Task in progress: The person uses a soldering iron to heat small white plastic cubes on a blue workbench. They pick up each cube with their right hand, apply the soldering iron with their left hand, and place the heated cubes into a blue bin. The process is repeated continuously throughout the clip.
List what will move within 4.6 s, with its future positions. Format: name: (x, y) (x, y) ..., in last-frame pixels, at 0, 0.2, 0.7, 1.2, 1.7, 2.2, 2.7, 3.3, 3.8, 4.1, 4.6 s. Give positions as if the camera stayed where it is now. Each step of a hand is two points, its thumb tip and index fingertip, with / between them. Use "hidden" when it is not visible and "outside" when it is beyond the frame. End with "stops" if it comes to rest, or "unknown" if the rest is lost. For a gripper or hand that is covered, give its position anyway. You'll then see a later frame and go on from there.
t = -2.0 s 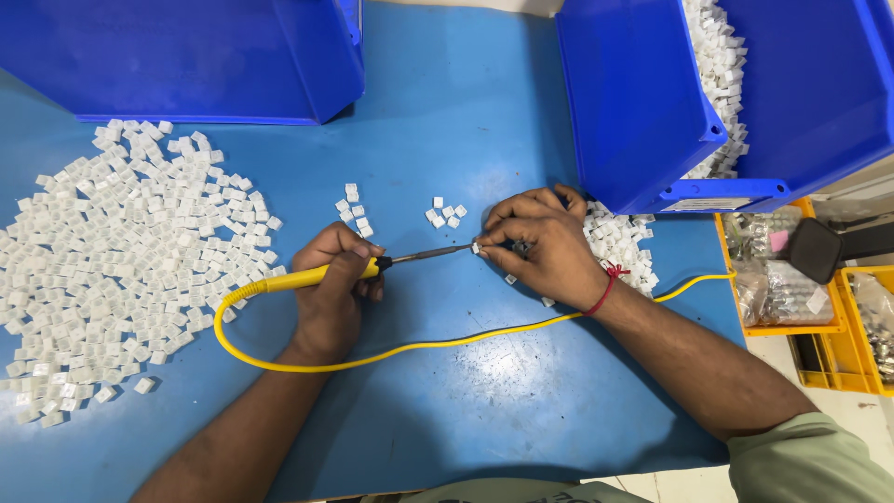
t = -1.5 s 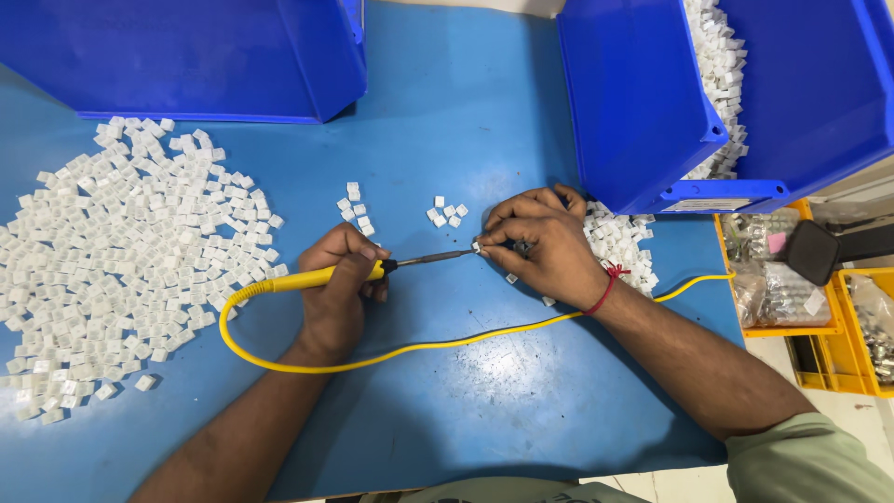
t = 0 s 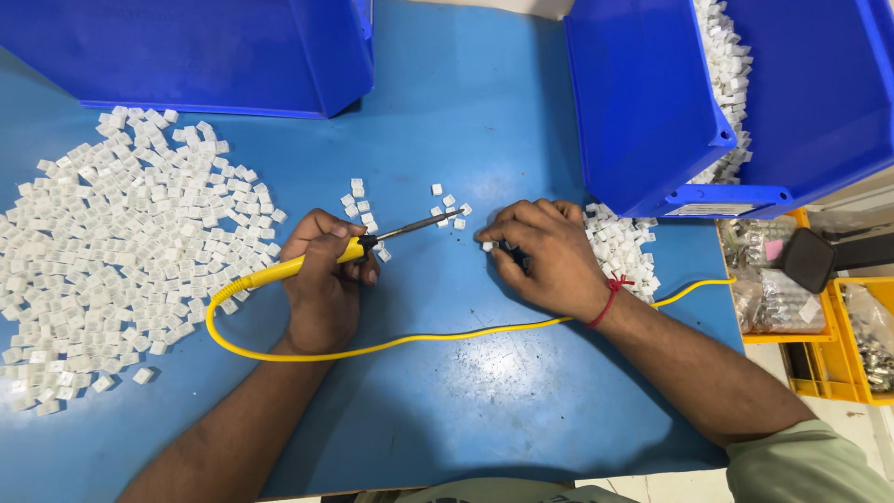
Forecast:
yellow soldering iron: (345, 251) (345, 252) (345, 251) (359, 261) (366, 264) (350, 257) (351, 256) (362, 263) (349, 256) (340, 247) (345, 248)
left hand: (337, 234)/(350, 240) (337, 233)/(351, 241) (337, 236)/(350, 239) (357, 243)/(368, 253) (367, 247)/(378, 258) (347, 240)/(360, 247) (347, 240)/(363, 248) (361, 245)/(371, 258) (344, 240)/(355, 245) (334, 230)/(350, 235) (340, 231)/(353, 234)

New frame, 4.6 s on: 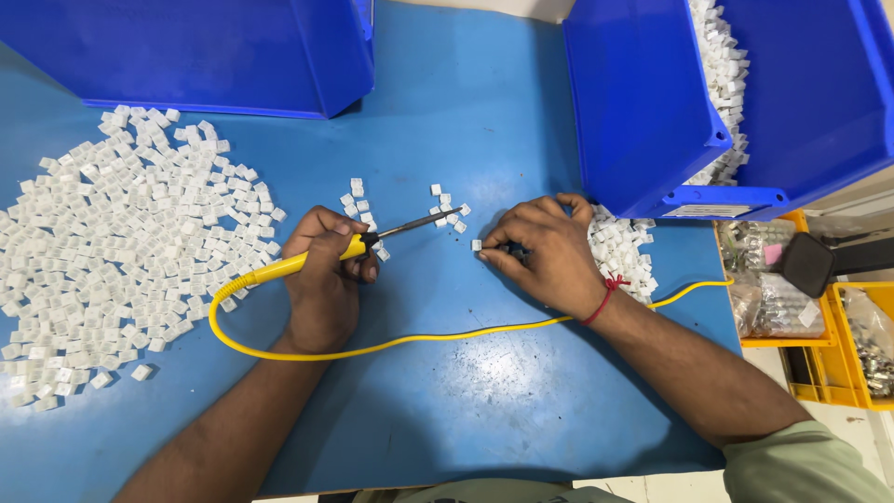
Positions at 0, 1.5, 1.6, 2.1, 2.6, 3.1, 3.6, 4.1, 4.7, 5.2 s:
yellow soldering iron: (345, 249) (351, 256) (351, 256) (355, 262) (359, 264) (338, 249) (337, 250) (364, 265) (368, 267) (349, 259)
small white plastic cube: (476, 245) (477, 246) (475, 245) (475, 245) (474, 245) (473, 245) (425, 177) stops
left hand: (340, 232)/(354, 235) (347, 238)/(360, 246) (347, 238)/(360, 246) (353, 244)/(365, 254) (360, 245)/(368, 256) (333, 230)/(347, 238) (330, 232)/(346, 240) (367, 246)/(377, 257) (372, 250)/(385, 260) (348, 241)/(360, 251)

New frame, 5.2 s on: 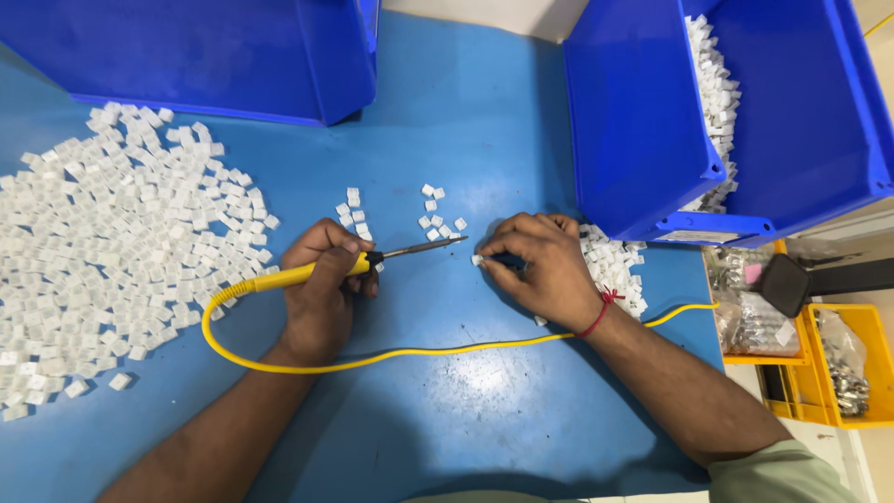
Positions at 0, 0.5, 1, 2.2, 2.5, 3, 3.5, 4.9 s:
yellow soldering iron: (349, 265) (356, 273) (363, 275) (345, 257) (347, 257) (361, 268) (368, 272) (357, 265)
small white plastic cube: (476, 260) (475, 259) (476, 258) (464, 242) stops
left hand: (349, 248)/(361, 258) (360, 254)/(370, 266) (370, 257)/(380, 269) (342, 240)/(357, 244) (344, 240)/(359, 246) (364, 249)/(374, 260) (374, 253)/(384, 264) (358, 247)/(371, 258)
right hand: (484, 269)/(487, 257) (482, 268)/(481, 260) (484, 267)/(483, 261) (493, 267)/(486, 248) (489, 264)/(494, 239) (489, 263)/(485, 252) stops

